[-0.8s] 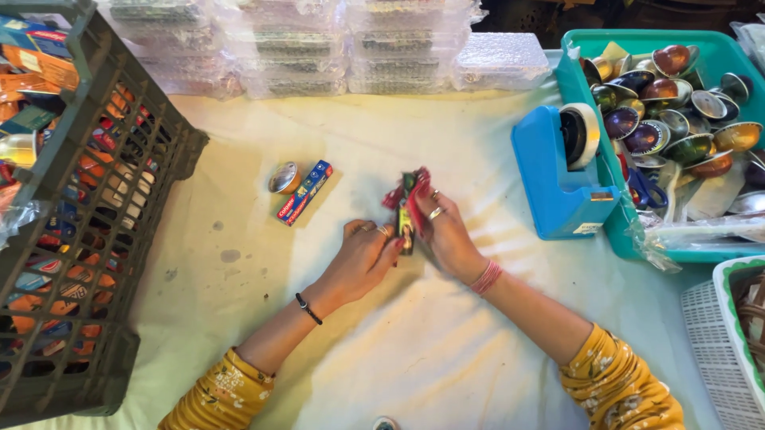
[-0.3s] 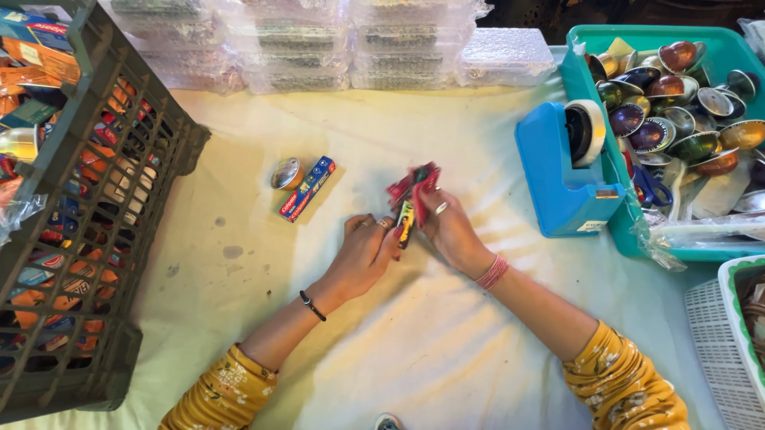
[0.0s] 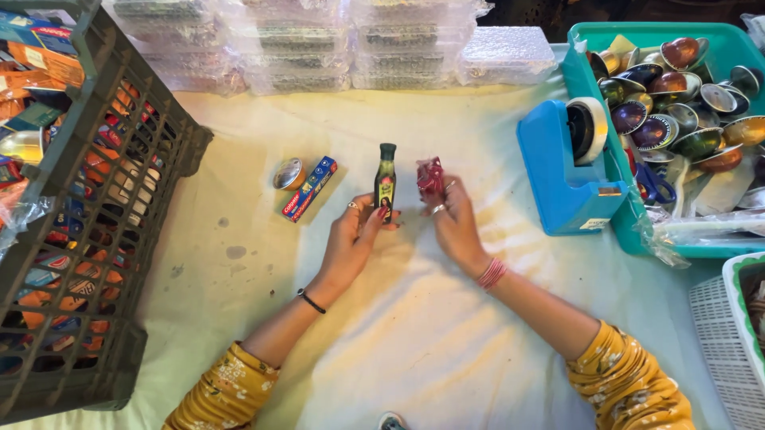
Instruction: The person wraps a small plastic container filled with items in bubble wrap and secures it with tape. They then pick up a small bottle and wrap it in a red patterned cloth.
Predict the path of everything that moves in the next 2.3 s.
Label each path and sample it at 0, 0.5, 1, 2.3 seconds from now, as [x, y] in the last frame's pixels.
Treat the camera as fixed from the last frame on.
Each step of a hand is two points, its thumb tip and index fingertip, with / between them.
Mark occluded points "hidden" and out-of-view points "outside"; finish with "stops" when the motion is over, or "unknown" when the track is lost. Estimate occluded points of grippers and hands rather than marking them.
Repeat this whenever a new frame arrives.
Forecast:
small dark bottle with yellow-green label: [385, 184] [388, 271] [349, 223] hidden
red patterned cloth: [430, 177] [419, 188] [366, 211] [377, 186]
left hand: [382, 213]/[387, 207] [408, 245]/[402, 204] [334, 205]/[323, 195] [356, 204]/[370, 199]
right hand: [430, 191]/[424, 174] [429, 195]/[412, 172] [399, 226]/[395, 220] [369, 260]/[367, 203]

